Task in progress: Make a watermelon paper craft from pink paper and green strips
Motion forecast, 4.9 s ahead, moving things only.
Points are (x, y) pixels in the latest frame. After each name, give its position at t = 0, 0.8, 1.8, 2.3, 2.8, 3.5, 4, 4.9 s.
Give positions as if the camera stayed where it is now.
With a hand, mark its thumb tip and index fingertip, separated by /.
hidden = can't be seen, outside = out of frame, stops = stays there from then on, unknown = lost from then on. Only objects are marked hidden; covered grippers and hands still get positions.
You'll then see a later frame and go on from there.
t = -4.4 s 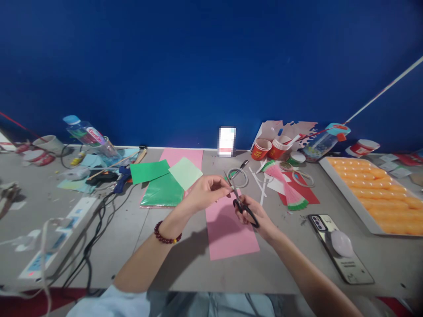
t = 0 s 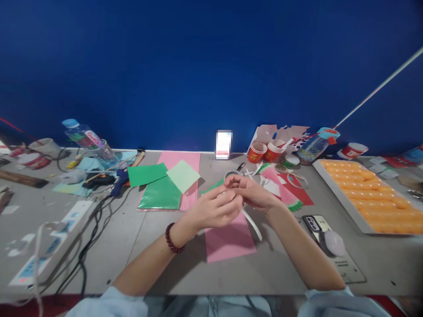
light green paper strip: (247, 217) (229, 183) (227, 183) (228, 183) (229, 183) (229, 184) (226, 178) (225, 180)
left hand: (237, 202)/(240, 205) (225, 182)/(224, 183) (225, 182)/(224, 185) (225, 183)/(226, 186) (226, 185)/(229, 188) (226, 186)/(229, 189) (222, 178)/(223, 181) (223, 182)/(222, 185)
right hand: (228, 191)/(226, 186) (231, 184)/(233, 179) (231, 184)/(228, 183) (232, 184)/(227, 184) (234, 184)/(229, 186) (236, 184)/(229, 186) (239, 175)/(240, 177) (233, 175)/(233, 185)

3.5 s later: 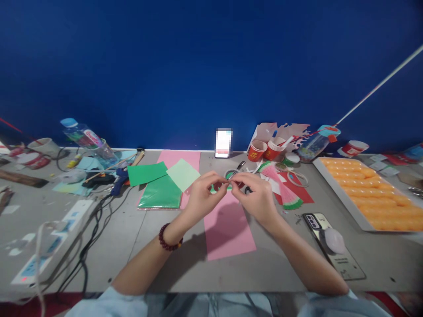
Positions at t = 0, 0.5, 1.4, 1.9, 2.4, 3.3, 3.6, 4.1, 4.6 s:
light green paper strip: (229, 182) (225, 176) (225, 179) (223, 177) (192, 179) (227, 211) (225, 204) (226, 205) (254, 202)
white tape backing strip: hidden hidden hidden (231, 175) (222, 165) (240, 170) stops
left hand: (226, 185)/(229, 187) (222, 177)/(223, 180) (223, 180)/(222, 183) (220, 177)/(217, 180) (198, 164)/(196, 167) (221, 203)/(224, 207) (221, 199)/(221, 204) (217, 193)/(218, 196) (223, 240)/(227, 220)
right hand: (236, 183)/(229, 184) (239, 173)/(240, 176) (233, 173)/(233, 183) (234, 174)/(235, 178) (250, 169)/(247, 171) (230, 202)/(224, 209) (230, 203)/(224, 209) (230, 204)/(224, 205) (258, 203)/(252, 199)

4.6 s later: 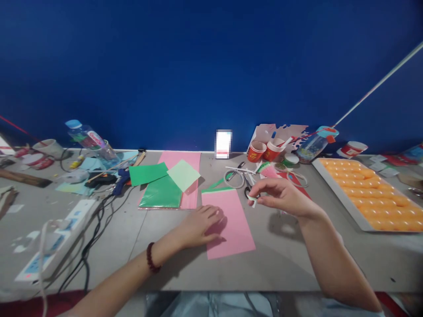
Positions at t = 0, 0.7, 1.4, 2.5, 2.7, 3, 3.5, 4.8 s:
light green paper strip: (252, 200) (234, 215) (230, 219) stops
pink paper sheet: (228, 224) (226, 203) stops
left hand: (223, 238)/(227, 218) (221, 207)/(223, 200) (215, 216)/(214, 219) (210, 222)/(209, 226) stops
right hand: (256, 201)/(251, 197) (238, 215)/(233, 214) (234, 222)/(229, 217) (246, 218)/(246, 219) stops

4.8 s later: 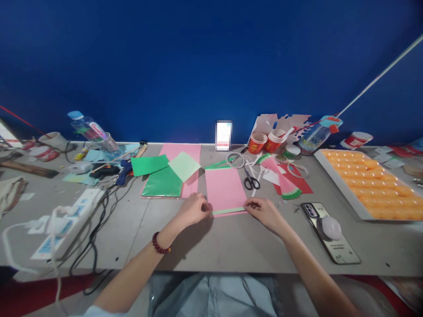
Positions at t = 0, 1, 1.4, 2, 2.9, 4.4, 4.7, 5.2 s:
left hand: (208, 211)/(208, 215) (207, 211)/(206, 213) (208, 206)/(213, 206) (210, 217)/(209, 218) (218, 229)/(220, 216) stops

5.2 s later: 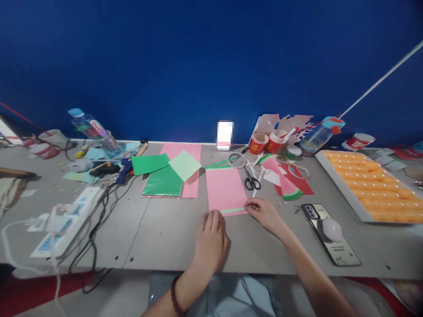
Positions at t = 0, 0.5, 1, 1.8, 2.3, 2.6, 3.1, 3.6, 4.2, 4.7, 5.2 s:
left hand: (219, 231)/(222, 214) (224, 231)/(223, 212) (223, 232)/(223, 213) (226, 233)/(227, 213) (230, 233)/(229, 211) (230, 232)/(229, 211) (229, 232)/(231, 212) (234, 231)/(234, 211) (237, 232)/(236, 212) (240, 232)/(236, 212) (242, 233)/(238, 211)

